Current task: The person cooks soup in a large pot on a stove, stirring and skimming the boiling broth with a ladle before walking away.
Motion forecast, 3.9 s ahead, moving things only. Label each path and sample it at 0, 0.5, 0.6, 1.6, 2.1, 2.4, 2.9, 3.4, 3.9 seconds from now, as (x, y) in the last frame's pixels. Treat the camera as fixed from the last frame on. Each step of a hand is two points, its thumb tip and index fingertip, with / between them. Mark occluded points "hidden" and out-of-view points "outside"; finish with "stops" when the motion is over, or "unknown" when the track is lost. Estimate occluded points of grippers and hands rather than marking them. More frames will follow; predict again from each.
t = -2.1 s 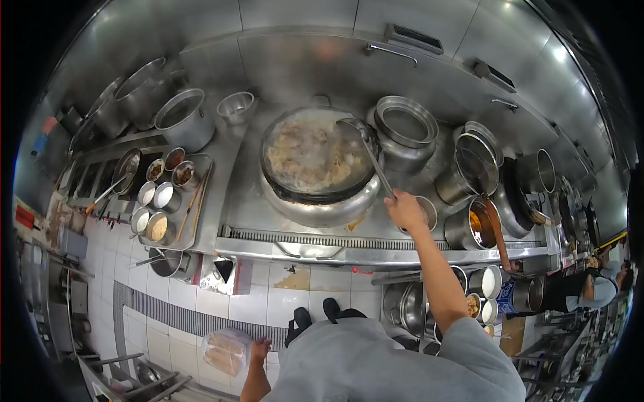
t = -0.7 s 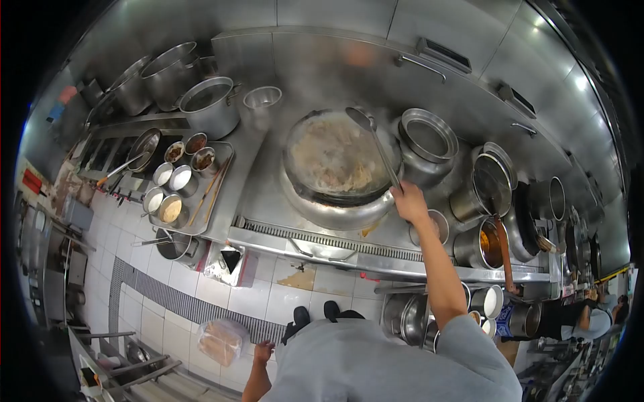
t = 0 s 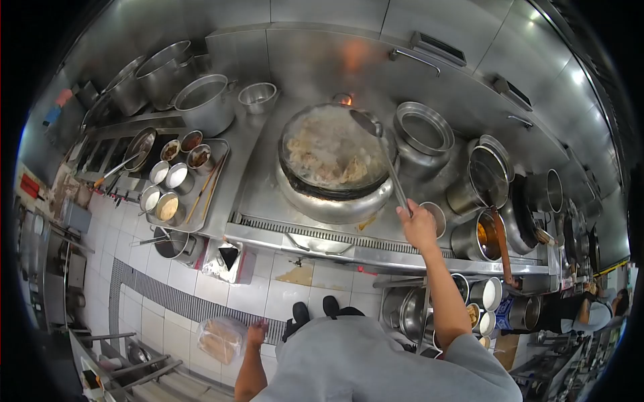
long-handled metal ladle: (384, 155) (378, 167) (383, 170) (434, 124) (447, 110) (444, 139) (431, 124) (446, 118) (423, 126)
left hand: (266, 325)/(264, 320) (271, 331)/(271, 330) (270, 323)/(270, 321) (277, 349)/(273, 345) (282, 340)/(278, 337) (281, 343)/(276, 341) (276, 351)/(272, 348) (276, 339)/(273, 336) (277, 357)/(272, 354)
right hand: (398, 211)/(406, 204) (375, 190)/(374, 198) (379, 193)/(381, 197) (434, 129)/(434, 129) (444, 120)/(448, 122) (440, 155)/(440, 157) (437, 118)/(435, 119) (440, 133)/(441, 137) (433, 129)/(432, 127)

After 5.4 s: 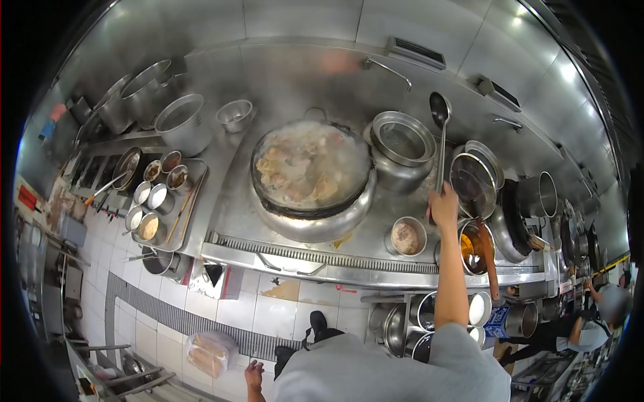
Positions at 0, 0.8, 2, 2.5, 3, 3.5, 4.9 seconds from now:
long-handled metal ladle: (442, 144) (358, 265) (297, 289) (297, 289) hidden hidden hidden
steel pot holding utensils: (161, 262) (161, 262) (161, 262) (161, 262) (161, 262) (161, 262) (188, 270)
left hand: (261, 365)/(257, 362) (237, 372)/(235, 368) (244, 393)/(242, 391) outside outside outside (135, 350)/(137, 350)
right hand: (433, 192)/(432, 190) (351, 286)/(353, 285) (294, 337)/(291, 321) (218, 318)/(210, 309) (178, 337)/(174, 330) (197, 317)/(199, 309) (210, 288)/(216, 288)

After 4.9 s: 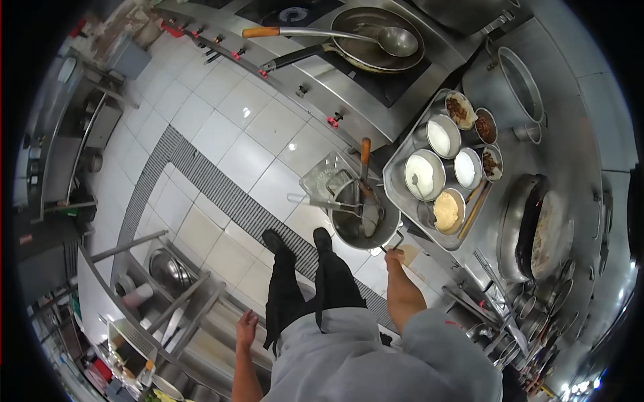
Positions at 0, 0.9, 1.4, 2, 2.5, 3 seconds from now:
steel pot holding utensils: (364, 215) (337, 208) hidden hidden hidden hidden
left hand: (255, 317)/(250, 310) (180, 234)/(179, 227) (173, 264)/(173, 261) (128, 224)/(123, 221) (112, 208)/(114, 210) (102, 201)/(107, 206)
right hand: (387, 252)/(391, 254) (266, 203)/(270, 189) (174, 111)/(177, 105) (206, 108)/(207, 112) (151, 92)/(153, 94) (63, 109)/(63, 107)

